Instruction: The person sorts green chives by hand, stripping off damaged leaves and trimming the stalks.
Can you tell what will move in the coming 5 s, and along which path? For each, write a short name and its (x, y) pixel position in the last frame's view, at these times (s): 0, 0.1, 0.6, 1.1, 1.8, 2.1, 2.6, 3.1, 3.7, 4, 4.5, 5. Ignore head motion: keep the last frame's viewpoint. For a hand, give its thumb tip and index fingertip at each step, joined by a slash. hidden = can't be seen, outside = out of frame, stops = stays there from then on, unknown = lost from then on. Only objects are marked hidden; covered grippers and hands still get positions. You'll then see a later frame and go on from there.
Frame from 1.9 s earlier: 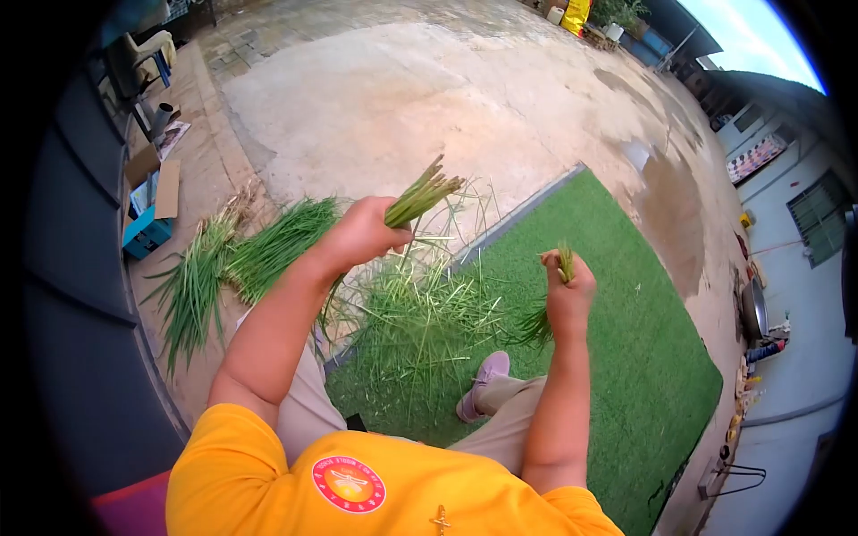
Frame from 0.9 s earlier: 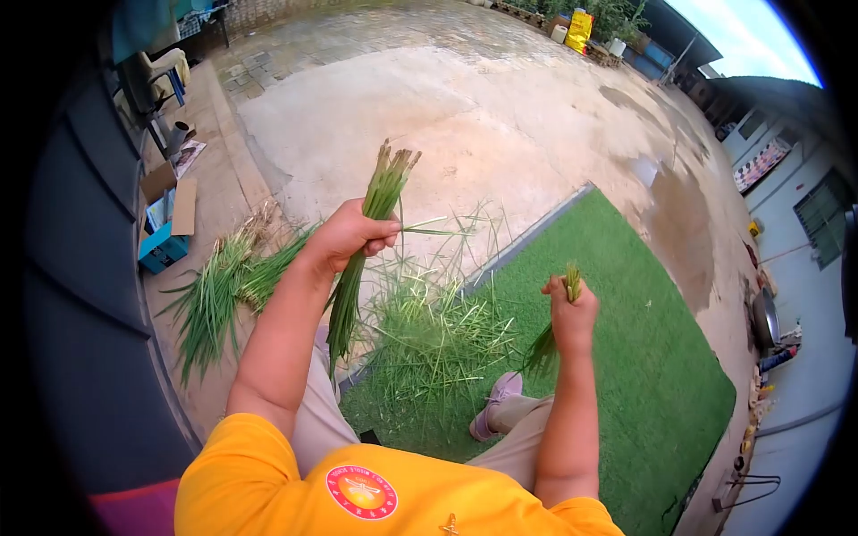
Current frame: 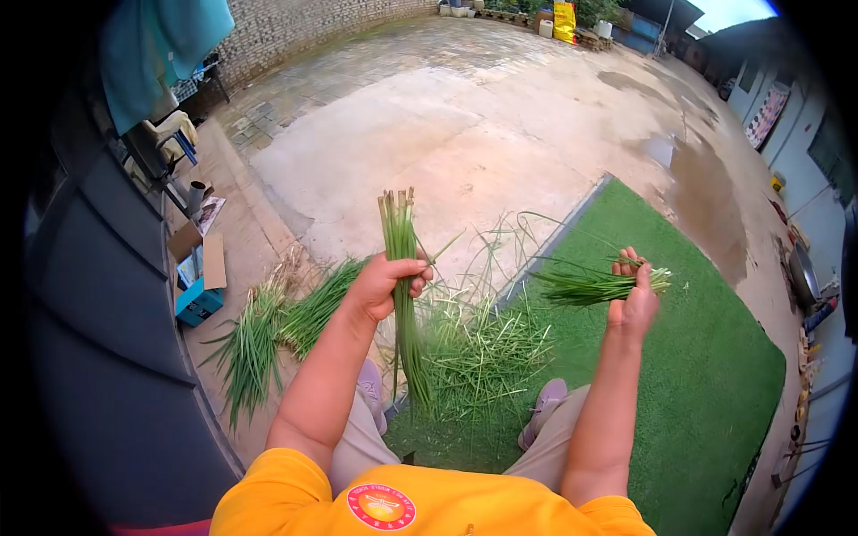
bunch of chives with brown root ends: (404, 292) (415, 296) (437, 303) (461, 317) (469, 325) (456, 326) (447, 322) (439, 322) (412, 305) (421, 311) (411, 299) (442, 312)
bunch of cleaned chives with white ends: (601, 285) (573, 292) (567, 290) (537, 332) (552, 325) (578, 311) (533, 326) (520, 322) (557, 325) (515, 326) (562, 310) (516, 316)
left hand: (421, 262)/(425, 260) (432, 267)/(436, 264) (457, 280)/(463, 278) (481, 294)/(490, 286) (493, 312)/(496, 312) (482, 311)/(483, 316) (474, 321)/(472, 322) (464, 331)/(463, 333) (438, 312)/(436, 312) (448, 324)/(446, 325) (439, 303)/(439, 303) (461, 324)/(460, 325)
right hand: (647, 263)/(639, 254) (609, 256)/(600, 252) (632, 257)/(624, 254) (541, 279)/(539, 279) (541, 282)/(544, 283) (570, 271)/(572, 270) (510, 293)/(512, 293) (494, 317)/(495, 307) (560, 274)/(557, 276) (484, 305)/(488, 307) (575, 257)/(574, 263) (489, 304)/(494, 304)

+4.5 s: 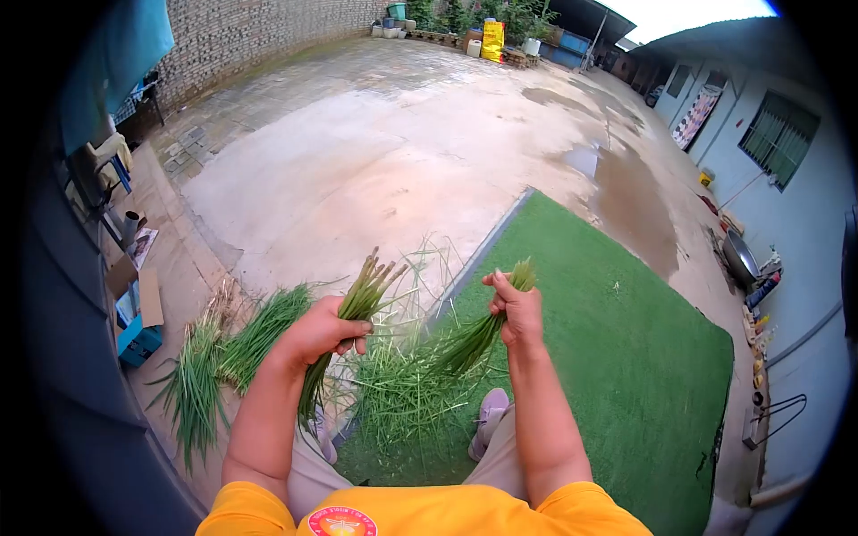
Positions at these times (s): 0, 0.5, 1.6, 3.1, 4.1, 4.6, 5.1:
bunch of chives with brown root ends: (342, 324) (373, 335) (354, 331) (338, 313) (388, 343) (267, 310) (317, 315)
bunch of cleaned chives with white ends: (489, 322) (445, 332) (421, 352) (417, 362) (435, 351) (523, 316) (516, 321)
left hand: (369, 326)/(369, 326) (393, 344)/(391, 345) (372, 343)/(370, 343) (365, 305)/(364, 303) (415, 339)/(415, 341) (266, 266)/(267, 269) (313, 260)/(321, 265)
right hand: (496, 270)/(497, 276) (418, 323)/(423, 322) (398, 347)/(396, 342) (434, 300)/(426, 299) (438, 302)/(435, 299) (588, 273)/(580, 269) (574, 276)/(567, 273)

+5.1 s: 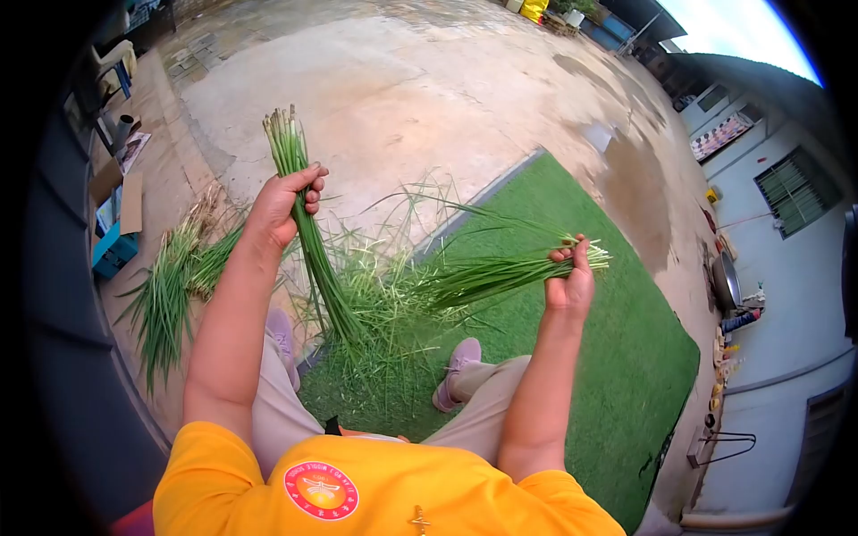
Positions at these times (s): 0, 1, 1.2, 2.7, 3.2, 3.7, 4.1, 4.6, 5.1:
bunch of chives with brown root ends: (307, 228) (381, 272) (399, 281) (369, 254) (348, 243) (343, 242) (300, 228) (344, 243) (377, 253)
bunch of cleaned chives with white ends: (516, 273) (454, 291) (455, 282) (458, 283) (493, 276) (468, 276) (485, 287) (446, 283) (436, 290)
left hand: (315, 167)/(322, 173) (407, 252)/(417, 246) (423, 279)/(432, 277) (403, 251)/(400, 251) (380, 236)/(377, 238) (375, 236)/(371, 237) (330, 221)/(328, 218) (380, 230)/(377, 227) (409, 238)/(409, 236)
right hand: (586, 243)/(579, 238) (461, 228)/(456, 230) (446, 232)/(445, 223) (478, 223)/(477, 229) (529, 219)/(520, 227) (442, 233)/(441, 227) (461, 248)/(463, 256) (421, 246)/(426, 240) (433, 240)/(433, 243)

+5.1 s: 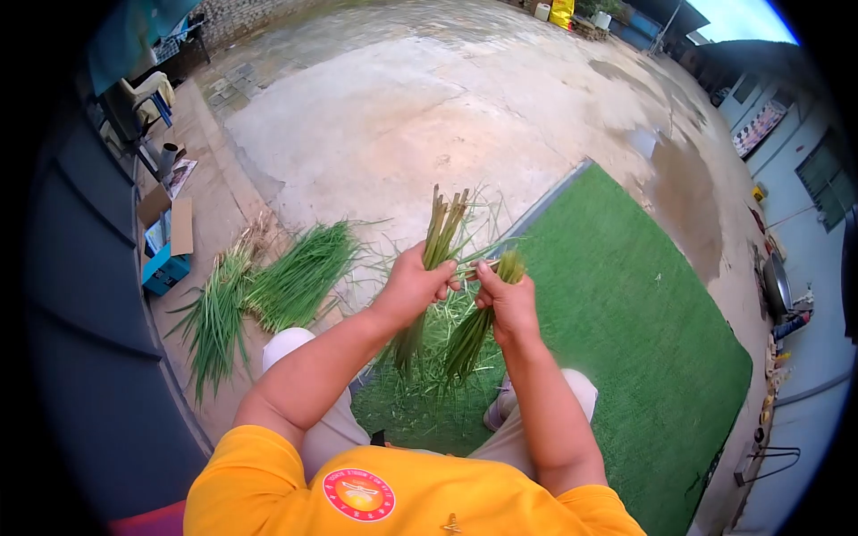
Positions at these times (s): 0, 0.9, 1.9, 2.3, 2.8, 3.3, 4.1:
bunch of chives with brown root ends: (424, 279) (337, 228) (420, 274) (426, 277) (413, 272) (427, 302) (450, 303)
bunch of cleaned chives with white ends: (483, 314) (542, 308) (488, 307) (491, 307) (519, 295) (506, 300) (504, 311)
left hand: (455, 264)/(455, 261) (354, 194)/(351, 198) (461, 279)/(458, 262) (455, 280)/(454, 267) (446, 268)/(442, 262) (456, 313)/(455, 305) (474, 299)/(478, 297)
right hand: (479, 264)/(479, 267) (593, 256)/(585, 256) (490, 252)/(494, 258) (475, 265)/(482, 271) (550, 239)/(542, 240) (550, 240)/(541, 238) (532, 249)/(527, 252)

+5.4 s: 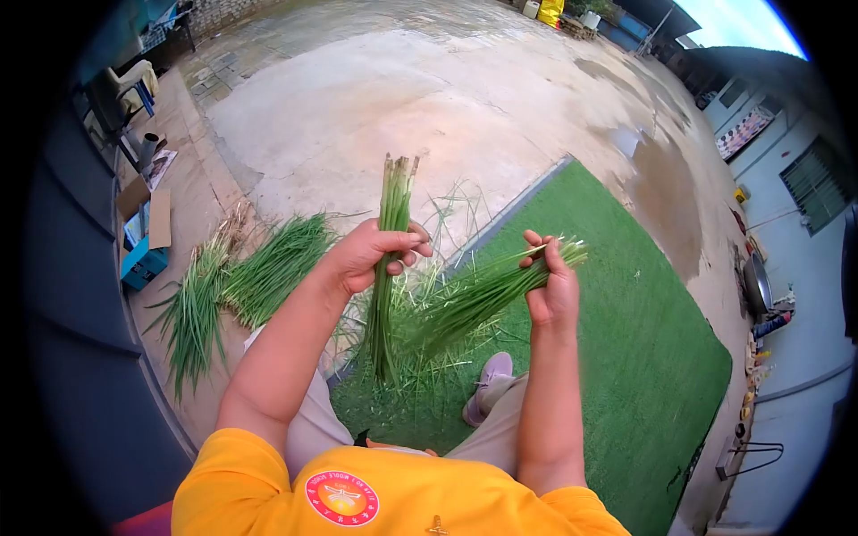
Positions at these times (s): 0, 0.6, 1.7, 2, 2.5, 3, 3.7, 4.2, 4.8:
bunch of chives with brown root ends: (386, 263) (426, 303) (321, 237) (410, 287) (401, 275) (403, 283) (360, 221) (420, 289) (368, 265)
bunch of cleaned chives with white ends: (496, 289) (477, 303) (526, 303) (488, 317) (470, 316) (463, 321) (465, 330) (466, 307) (531, 290)
left hand: (418, 238)/(423, 236) (463, 288)/(466, 293) (316, 174)/(316, 173) (457, 284)/(453, 276) (440, 263)/(439, 268) (449, 276)/(447, 271) (397, 191)/(388, 200) (464, 287)/(458, 281) (399, 271)/(402, 268)
right hand: (553, 239)/(544, 239) (481, 253)/(485, 251) (577, 251)/(576, 251) (490, 264)/(493, 261) (450, 288)/(449, 259) (443, 287)/(453, 250) (459, 282)/(455, 258) (502, 248)/(502, 240) (599, 248)/(600, 244)

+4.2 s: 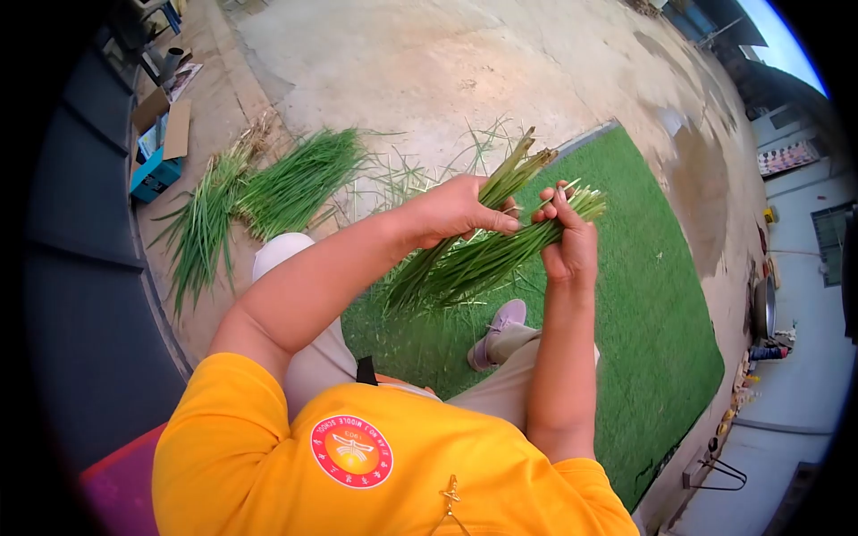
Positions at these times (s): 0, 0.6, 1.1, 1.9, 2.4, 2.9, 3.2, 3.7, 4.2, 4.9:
bunch of chives with brown root ends: (466, 217) (412, 182) (429, 164) (482, 224) (485, 217) (405, 143) (450, 199) (478, 218) (460, 198) (455, 202)
bunch of cleaned chives with white ends: (509, 247) (573, 244) (578, 229) (574, 222) (578, 230) (583, 238) (584, 234) (582, 245) stops
left hand: (517, 224)/(509, 216) (446, 193)/(449, 190) (476, 167)/(477, 158) (518, 244)/(512, 237) (516, 228)/(508, 233) (459, 137)/(463, 125) (493, 215)/(493, 211) (519, 239)/(514, 235) (502, 204)/(500, 203) (506, 205)/(496, 213)
right hand: (560, 192)/(560, 184) (650, 219)/(651, 215) (650, 225)/(653, 223) (632, 208)/(635, 206) (647, 217)/(645, 213) (678, 242)/(680, 247) (675, 236)/(681, 239) (664, 226)/(669, 227) stops

